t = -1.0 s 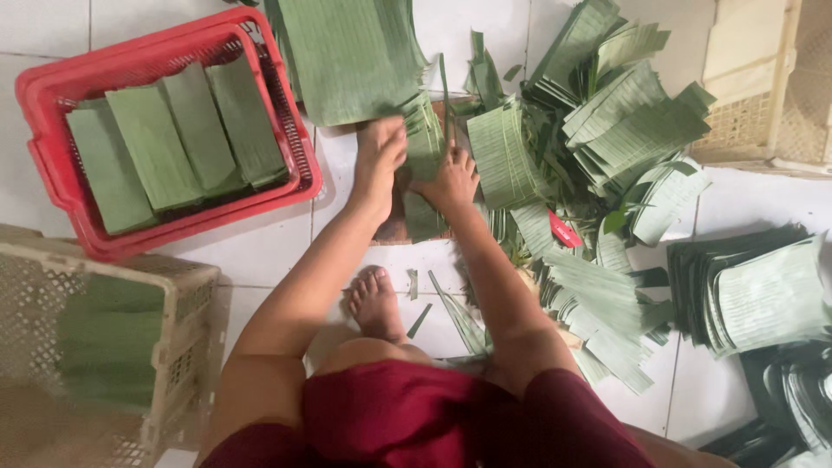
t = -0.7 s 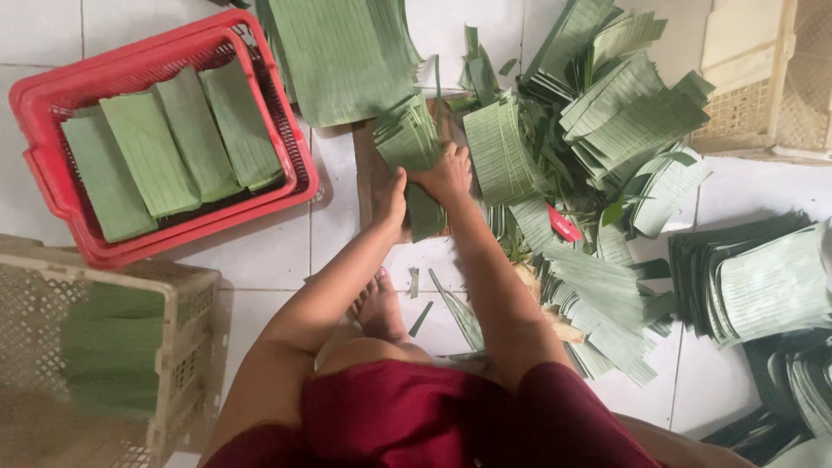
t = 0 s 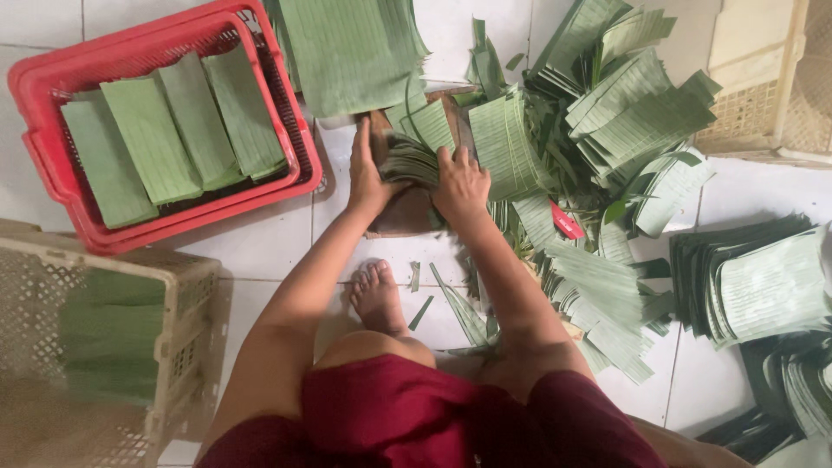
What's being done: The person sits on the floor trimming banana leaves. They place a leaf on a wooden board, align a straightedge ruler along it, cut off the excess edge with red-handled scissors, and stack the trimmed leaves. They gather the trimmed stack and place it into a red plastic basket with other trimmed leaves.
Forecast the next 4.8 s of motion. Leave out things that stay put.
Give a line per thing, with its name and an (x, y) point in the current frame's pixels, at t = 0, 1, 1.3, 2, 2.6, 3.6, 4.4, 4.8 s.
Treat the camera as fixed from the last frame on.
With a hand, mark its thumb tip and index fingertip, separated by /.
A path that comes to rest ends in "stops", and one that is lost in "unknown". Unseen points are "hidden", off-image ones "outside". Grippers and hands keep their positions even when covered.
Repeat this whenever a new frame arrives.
stack of cut banana leaves: (416, 149) (422, 145) (417, 148) (407, 141) (427, 144) (397, 151) (429, 167) (420, 177)
left hand: (413, 181)/(363, 123) (410, 139)/(392, 114) (409, 155)/(385, 130) (409, 165)/(388, 137) (381, 126)/(388, 93) (399, 181)/(391, 126) (395, 173)/(399, 152) (390, 176)/(397, 154)
right hand: (439, 183)/(445, 158) (408, 158)/(446, 98) (404, 157)/(450, 99) (418, 161)/(431, 122) (429, 158)/(434, 86) (420, 169)/(421, 135) (459, 215)/(487, 163) (490, 170)/(462, 172)

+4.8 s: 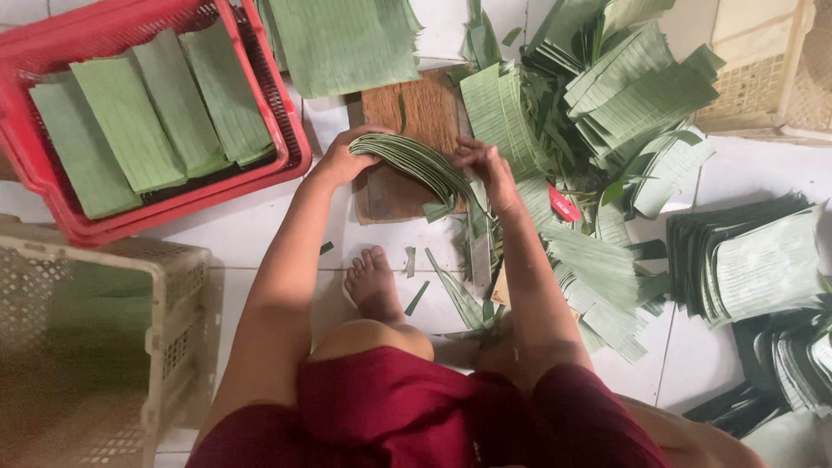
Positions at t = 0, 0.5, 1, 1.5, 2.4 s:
single banana leaf piece: hidden hidden hidden (584, 240) (608, 228)
right hand: (486, 150)/(457, 153) (422, 153)/(418, 123) (433, 135)/(427, 130) (562, 173)/(577, 149) (428, 179)/(457, 119)

